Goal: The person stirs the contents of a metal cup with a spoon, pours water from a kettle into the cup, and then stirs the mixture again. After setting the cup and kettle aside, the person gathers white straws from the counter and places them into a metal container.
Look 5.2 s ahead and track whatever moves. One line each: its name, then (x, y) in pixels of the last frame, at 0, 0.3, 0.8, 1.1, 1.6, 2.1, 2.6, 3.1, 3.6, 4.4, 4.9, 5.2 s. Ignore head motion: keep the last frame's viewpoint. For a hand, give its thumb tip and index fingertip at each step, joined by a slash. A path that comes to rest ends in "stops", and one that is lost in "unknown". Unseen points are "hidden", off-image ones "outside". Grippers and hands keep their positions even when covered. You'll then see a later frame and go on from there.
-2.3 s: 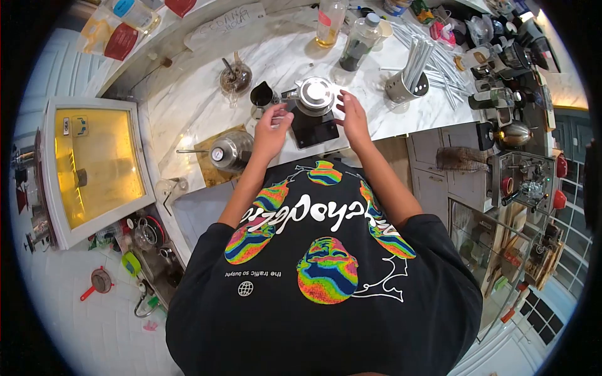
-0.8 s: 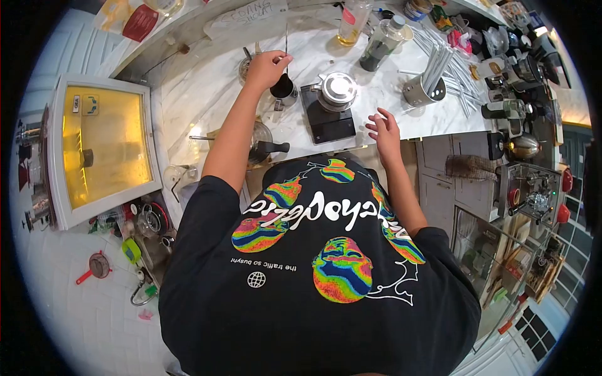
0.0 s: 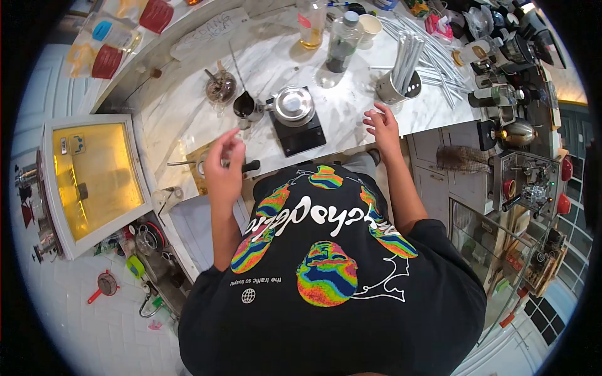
white wrapped straw: hidden hidden (439, 77) (464, 63) (486, 75) (461, 82) hidden hidden hidden hidden hidden hidden
white wrapped straw: hidden hidden hidden hidden (453, 83) (430, 85) (385, 50) hidden hidden hidden hidden hidden
white wrapped straw: hidden hidden hidden hidden hidden hidden hidden hidden hidden (467, 64) (481, 65) (492, 70)
left hand: (242, 143)/(236, 128) (319, 142)/(316, 125) (457, 115)/(458, 103) (452, 98)/(451, 90) (448, 85)/(448, 82) (434, 106)/(431, 101) (402, 83)/(396, 77) (400, 79)/(393, 66) (396, 100)/(390, 90) (454, 90)/(450, 79) (436, 81)/(437, 78) (444, 84)/(444, 81)
right hand: (371, 109)/(373, 102) (412, 107)/(412, 104) (446, 90)/(447, 90) (465, 87)/(465, 88) (480, 95)/(483, 95) (451, 94)/(452, 96) (423, 84)/(425, 80) (433, 102)/(433, 101) (442, 87)/(443, 84) (466, 70)/(466, 69) (481, 66)/(478, 67) (492, 69)/(490, 72)

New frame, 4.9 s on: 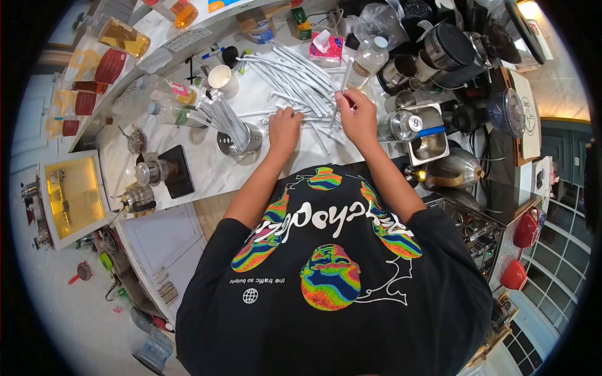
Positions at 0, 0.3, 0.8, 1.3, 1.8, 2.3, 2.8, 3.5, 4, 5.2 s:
white wrapped straw: (341, 91) (356, 95) (327, 97) (232, 103) hidden hidden hidden hidden hidden hidden
white wrapped straw: hidden (303, 120) (265, 138) (194, 150) (196, 123) hidden hidden hidden hidden hidden
white wrapped straw: hidden hidden hidden hidden hidden hidden hidden hidden (346, 114) (311, 70)
white wrapped straw: hidden hidden hidden hidden hidden hidden hidden hidden (300, 120) (260, 161)
left hand: (299, 120)/(301, 117) (299, 125)/(301, 121) (274, 157)/(272, 152) (206, 159)/(204, 157) (199, 138)/(197, 129) (220, 131)/(215, 118) (220, 121)/(221, 117) (256, 146)/(251, 133) (293, 121)/(294, 114) (227, 181)/(228, 179)
right hand: (337, 94)/(340, 95) (353, 94)/(356, 98) (327, 97)/(323, 92) (226, 111)/(230, 100) (250, 135)/(257, 124) (232, 124)/(243, 108) (227, 122)/(233, 114) (309, 106)/(314, 106) (338, 110)/(343, 111) (299, 110)/(300, 111)

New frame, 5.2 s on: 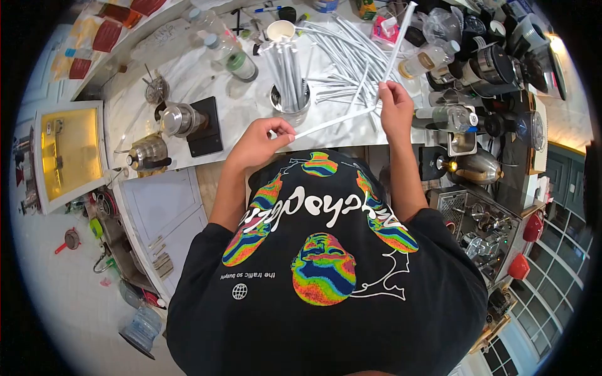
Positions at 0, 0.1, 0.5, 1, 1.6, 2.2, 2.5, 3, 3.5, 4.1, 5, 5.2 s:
white wrapped straw: (397, 49) (400, 49) (357, 30) (306, 66) (306, 66) hidden hidden hidden hidden hidden hidden hidden
white wrapped straw: (334, 121) (322, 114) (247, 114) (240, 44) hidden hidden hidden hidden hidden hidden hidden hidden
white wrapped straw: hidden hidden hidden hidden hidden hidden hidden (369, 85) (400, 98) (405, 93) (304, 72) (304, 72)
white wrapped straw: hidden hidden hidden hidden hidden hidden hidden hidden (350, 87) (366, 95) (235, 115) (241, 83)
left hand: (291, 137)/(290, 135) (284, 136)/(285, 135) (245, 123)/(246, 120) (243, 83)/(244, 81) (275, 86)/(259, 66) (281, 81)/(277, 76) (268, 98)/(258, 86) (328, 117)/(325, 106) (347, 75)/(334, 82) (354, 80)/(346, 83) (216, 111)/(211, 115) (228, 68)/(218, 72)
right hand: (382, 81)/(379, 83) (378, 81)/(376, 83) (315, 75)/(319, 71) (317, 92)/(322, 86) (315, 89)/(324, 83) (297, 71)/(301, 67) (344, 82)/(350, 82) (360, 95)/(363, 102) (393, 104)/(394, 113) (395, 101)/(395, 110) (310, 100)/(316, 86) (323, 103)/(329, 92)

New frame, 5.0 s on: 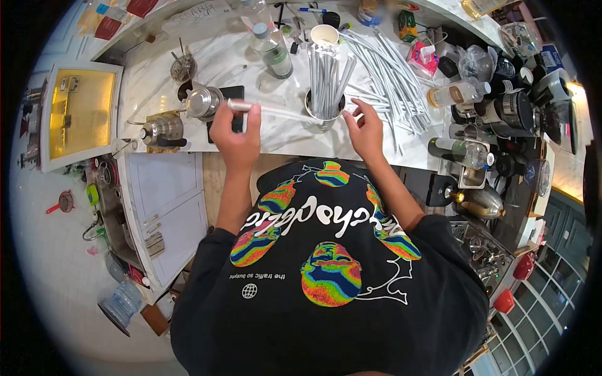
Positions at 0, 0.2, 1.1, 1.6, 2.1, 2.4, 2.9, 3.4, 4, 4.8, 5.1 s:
white wrapped straw: (275, 112) (291, 83) hidden hidden hidden hidden hidden hidden hidden hidden hidden
white wrapped straw: hidden hidden hidden hidden (396, 128) (405, 121) (415, 121) (419, 114) (345, 76) (345, 81) (354, 71)
white wrapped straw: hidden hidden hidden hidden hidden (396, 109) (405, 117) (361, 77) (273, 89) hidden hidden
left hand: (256, 103)/(249, 107) (282, 64)/(270, 65) (314, 82)/(307, 76) (381, 134)/(379, 123) (381, 115)/(381, 106) (387, 117)/(385, 109) (384, 130)/(377, 129) (352, 112)/(351, 111) (285, 115)/(287, 110) (301, 93)/(298, 83) (310, 80)/(306, 76)
right hand: (344, 111)/(352, 98) (355, 116)/(362, 107) (374, 121)/(376, 117) (390, 131)/(396, 131) (409, 131)/(409, 131) (416, 133)/(416, 130) (425, 137)/(424, 126) (423, 125)/(421, 110) (340, 99)/(349, 84) (351, 113)/(357, 105) (347, 78)/(354, 83)

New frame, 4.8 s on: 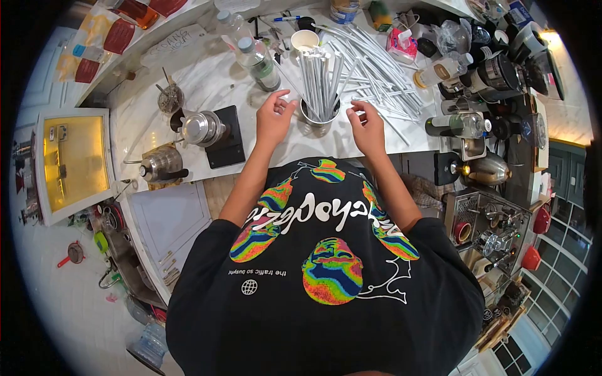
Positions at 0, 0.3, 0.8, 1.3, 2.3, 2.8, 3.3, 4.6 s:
white wrapped straw: (336, 80) (343, 69) hidden hidden hidden hidden hidden hidden
white wrapped straw: hidden hidden hidden hidden (414, 67) (411, 76) (411, 50) hidden
white wrapped straw: hidden hidden hidden hidden (376, 75) (358, 84) (292, 115) hidden
left hand: (296, 101)/(290, 91) (302, 86)/(297, 82) (309, 91)/(300, 88) (329, 116)/(318, 103) (386, 87)/(376, 92) (372, 113)/(364, 115) (318, 133)/(313, 134) (316, 89)/(306, 82)
right hand: (348, 110)/(352, 102) (338, 77)/(345, 80) (331, 91)/(336, 88) (373, 89)/(380, 88) (415, 92)/(409, 92) (400, 107)/(399, 99) (358, 71)/(359, 62) (321, 86)/(339, 64)

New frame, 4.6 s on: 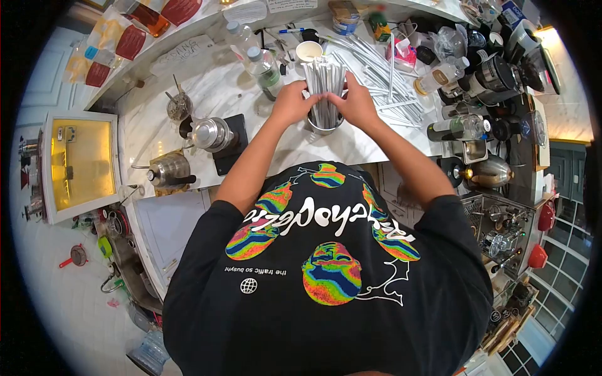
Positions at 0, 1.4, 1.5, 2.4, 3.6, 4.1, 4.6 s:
white wrapped straw: (391, 68) (395, 60) (401, 58) (424, 90) hidden hidden hidden
left hand: (321, 96)/(311, 90) (383, 130)/(378, 119) (384, 126)/(379, 116) (392, 121)/(389, 116) (319, 102)/(313, 92) (312, 104)/(303, 97) (311, 103)/(302, 103)
right hand: (326, 94)/(342, 73) (393, 73)/(396, 76) (400, 72)/(401, 75) (420, 112)/(421, 113) (346, 133)/(349, 129) (344, 97)/(348, 95) (329, 98)/(336, 96)

